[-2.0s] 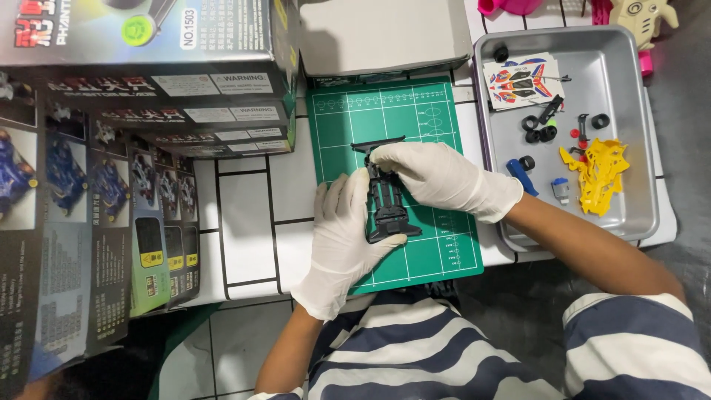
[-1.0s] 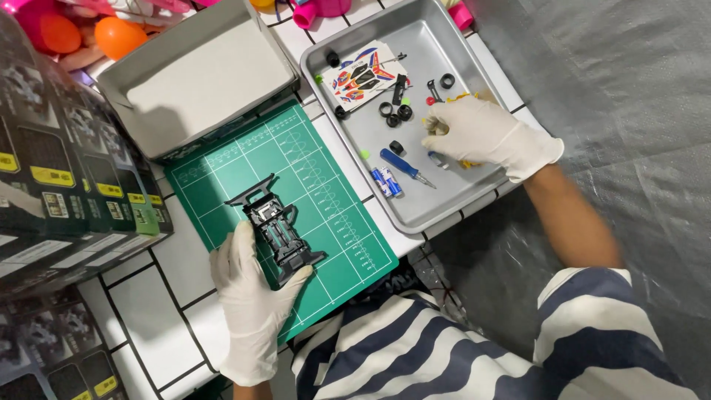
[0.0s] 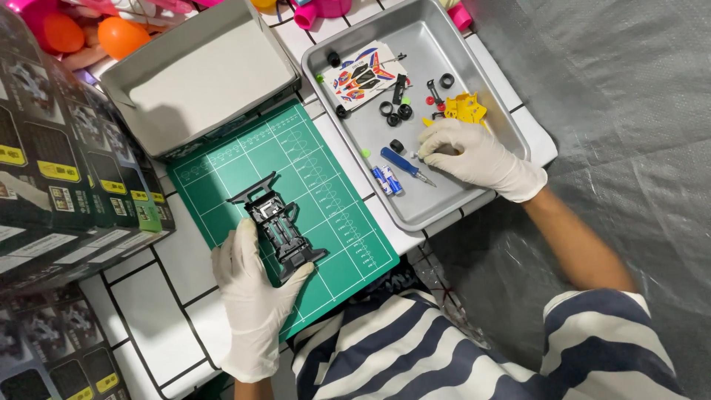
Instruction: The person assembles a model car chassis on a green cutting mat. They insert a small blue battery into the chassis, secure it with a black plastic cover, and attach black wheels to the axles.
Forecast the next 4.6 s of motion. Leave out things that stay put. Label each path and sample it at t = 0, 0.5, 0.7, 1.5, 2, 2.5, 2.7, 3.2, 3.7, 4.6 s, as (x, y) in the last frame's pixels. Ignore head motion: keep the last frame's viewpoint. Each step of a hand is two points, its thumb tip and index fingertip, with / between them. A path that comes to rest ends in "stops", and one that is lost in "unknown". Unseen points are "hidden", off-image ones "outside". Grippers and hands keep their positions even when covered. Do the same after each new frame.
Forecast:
small silver and blue motor: (421, 154) (424, 158) (423, 145) (261, 206) (267, 205) (256, 209) (259, 208) (259, 210) (267, 207) (267, 207)
left hand: (313, 261)/(249, 220) (316, 264)/(243, 220) (313, 268)/(240, 217) (309, 271)/(231, 221) stops
right hand: (426, 157)/(424, 157) (424, 163)/(418, 154) (425, 159)/(416, 140) (267, 213)/(260, 209) (267, 213)/(270, 215) (256, 215)/(251, 214) (258, 217)/(256, 218) (265, 211)/(261, 212) (297, 196)/(268, 208) (312, 172)/(279, 172)

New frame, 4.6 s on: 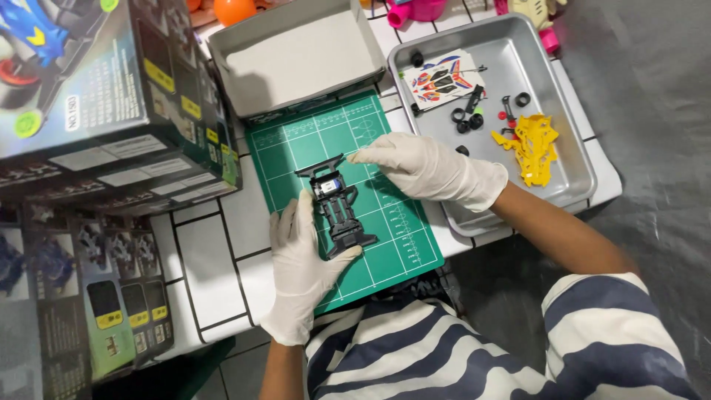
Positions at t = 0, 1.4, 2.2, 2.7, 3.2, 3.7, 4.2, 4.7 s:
black plastic cover: (474, 99) (478, 104) (488, 83) stops
thin shaft with small teal gear: hidden hidden hidden hidden (484, 101) (379, 203) (352, 222) (341, 232)
left hand: (360, 247)/(302, 189) (364, 244)/(313, 191) (361, 241)/(309, 190) (360, 242)/(311, 192) (355, 239)/(305, 192) (348, 236)/(323, 203) (348, 234)/(346, 233) (344, 237)/(338, 232)
right hand: (382, 161)/(352, 154) (493, 99)/(476, 94) (507, 101)/(486, 95) (501, 102)/(483, 100) (490, 112)/(486, 90) (385, 200)/(370, 179) (356, 237)/(340, 219) (340, 234)/(340, 218)

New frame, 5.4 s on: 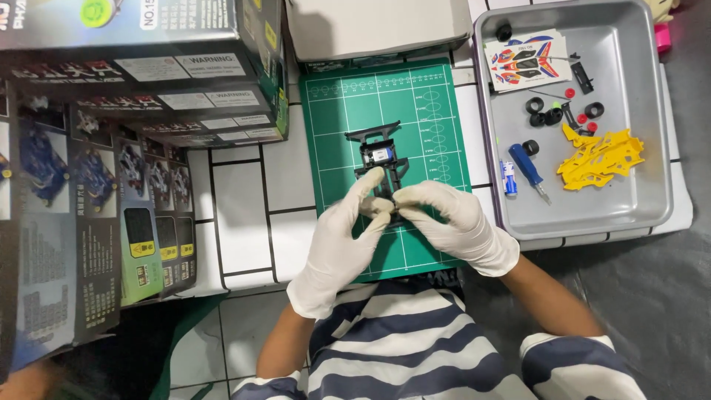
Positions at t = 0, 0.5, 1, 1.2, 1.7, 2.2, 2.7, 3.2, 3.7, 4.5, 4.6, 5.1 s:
left hand: (389, 218)/(381, 172) (383, 204)/(381, 203) (379, 200)/(375, 213) (379, 199)/(376, 213) (381, 199)/(372, 217) (384, 201)/(376, 214) (386, 201)/(381, 213) (382, 203)/(365, 217) (380, 202)/(381, 203) (395, 223)/(390, 195) stops
right hand: (398, 206)/(393, 198) (395, 199)/(400, 178) (401, 213)/(408, 186) (402, 208)/(405, 185) (407, 205)/(401, 188) (405, 204)/(396, 190) (405, 207)/(407, 182) (405, 205)/(403, 186) (407, 206)/(398, 189) (412, 201)/(402, 187) (416, 200)/(403, 185) (424, 200)/(407, 186)

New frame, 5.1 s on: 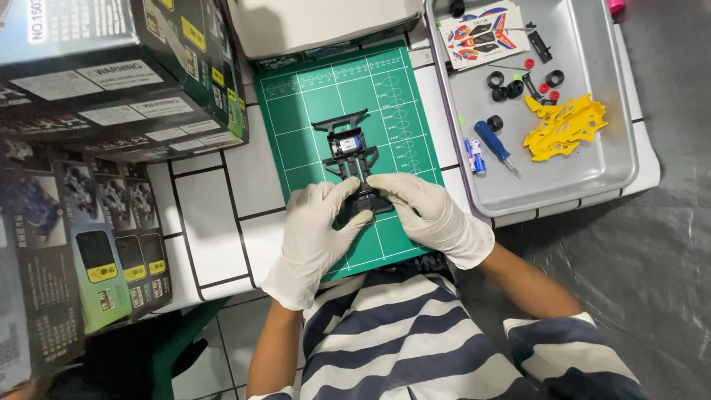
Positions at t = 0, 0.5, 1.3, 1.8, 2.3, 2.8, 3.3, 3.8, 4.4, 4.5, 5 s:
blue and white battery: (478, 156) (478, 156) (476, 151) (474, 150) (542, 127) (371, 162) (360, 170) stops
left hand: (368, 214)/(355, 185) (372, 215)/(359, 187) (381, 206)/(367, 190) (376, 224)/(354, 178) (381, 228)/(366, 187) (359, 214)/(358, 191) (357, 208)/(360, 196) (355, 205)/(357, 194) stops
right hand: (391, 191)/(372, 178) (440, 193)/(421, 179) (478, 158)/(477, 133) (478, 160)/(471, 139) (550, 126)/(556, 95) (368, 162)/(368, 136) (352, 164)/(356, 146) (350, 170)/(348, 150) (348, 171)/(347, 150) (352, 173)/(351, 151) (354, 167)/(353, 152)

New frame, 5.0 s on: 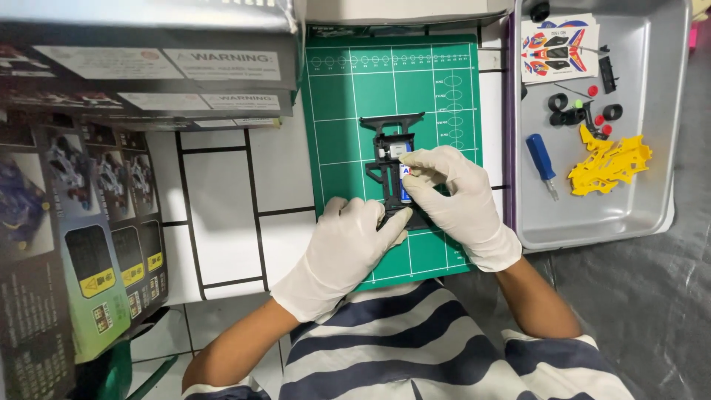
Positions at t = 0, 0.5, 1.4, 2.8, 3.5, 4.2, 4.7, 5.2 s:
left hand: (406, 221)/(399, 210) (395, 229)/(418, 201) (397, 227)/(409, 203) (403, 228)/(406, 207) (399, 228)/(390, 206) (406, 214)/(425, 202) (406, 219)/(424, 196) (405, 216)/(432, 198)
right hand: (402, 177)/(406, 161) (408, 173)/(407, 155) (413, 167)/(410, 156) (410, 168)/(407, 158) (449, 195)/(446, 174) (579, 192)/(571, 183) (551, 188)/(549, 175) (534, 186)/(531, 158)

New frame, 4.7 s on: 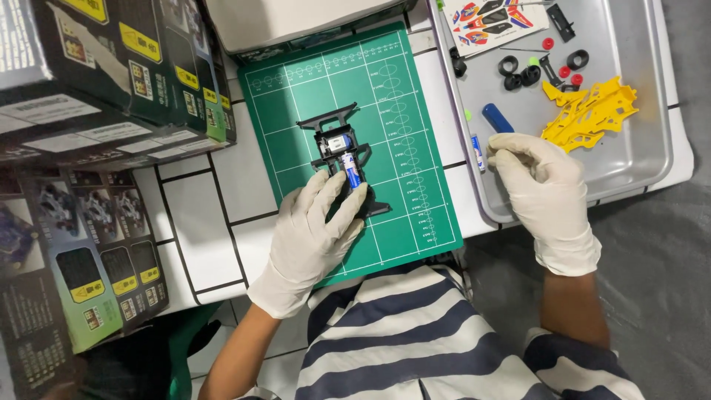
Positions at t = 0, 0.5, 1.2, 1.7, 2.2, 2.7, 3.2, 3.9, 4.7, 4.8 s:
blue and white battery: (478, 152) (478, 144) (478, 144) (477, 143) (480, 147) (481, 146) (479, 147) (484, 151) (461, 172) (434, 187)
left hand: (361, 212)/(364, 187) (356, 208)/(366, 186) (357, 213)/(369, 185) (359, 211)/(363, 185) (360, 217)/(351, 182) (358, 216)/(352, 183) (358, 211)/(364, 189) (362, 218)/(359, 182) (313, 198)/(291, 159) (312, 197)/(289, 158)
right hand: (497, 157)/(492, 144) (483, 158)/(476, 130) (485, 155)/(478, 126) (482, 155)/(469, 122) (473, 159)/(469, 135) (475, 161)/(470, 139) (479, 161)/(470, 137) (486, 159)/(479, 135) (455, 160)/(470, 136) (421, 177)/(434, 164)

